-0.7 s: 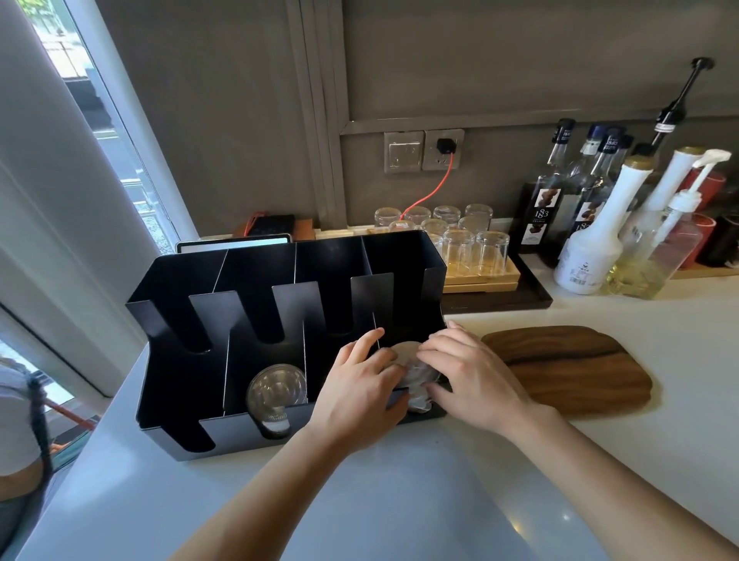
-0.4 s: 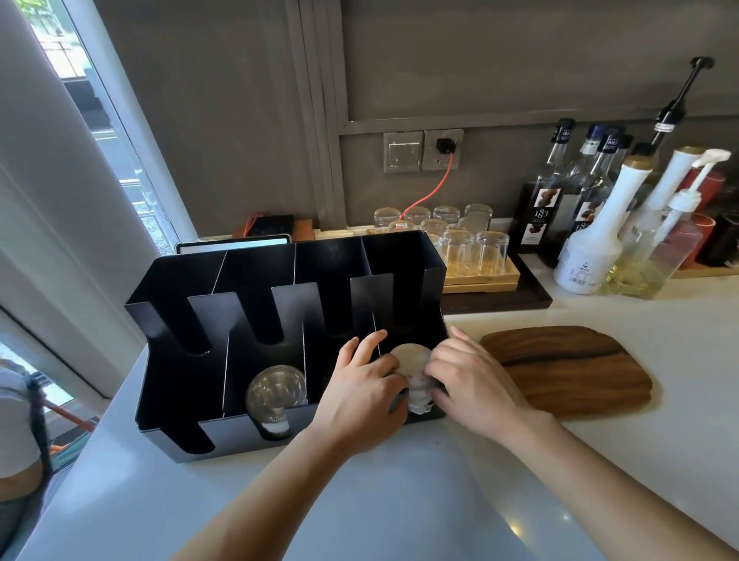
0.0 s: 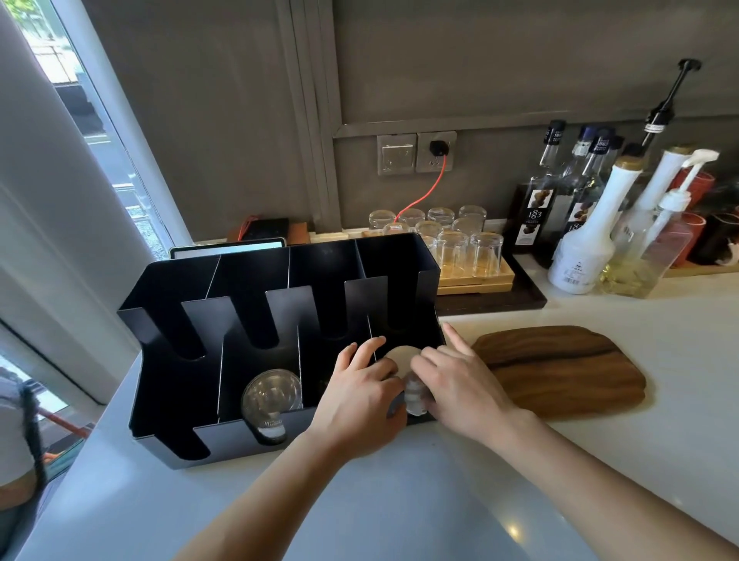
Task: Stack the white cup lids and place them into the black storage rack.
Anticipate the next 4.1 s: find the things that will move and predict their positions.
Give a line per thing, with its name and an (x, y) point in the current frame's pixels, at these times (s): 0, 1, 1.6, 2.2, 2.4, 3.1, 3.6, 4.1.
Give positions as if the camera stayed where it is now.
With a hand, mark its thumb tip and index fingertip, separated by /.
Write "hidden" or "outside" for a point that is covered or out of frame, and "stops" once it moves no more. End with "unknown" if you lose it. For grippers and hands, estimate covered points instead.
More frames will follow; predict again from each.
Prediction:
left hand: (396, 400)/(394, 398) (398, 404)/(394, 396) (400, 405)/(400, 391) (323, 398)/(329, 375) (259, 405)/(262, 394) (254, 437)/(241, 433) (255, 444)/(245, 428) (249, 422)/(242, 425)
right hand: (430, 393)/(424, 384) (429, 391)/(416, 381) (422, 397)/(411, 370) (414, 368)/(407, 346) (367, 366)/(354, 349) (294, 374)/(292, 387) (285, 381)/(281, 387) (284, 378)/(282, 380)

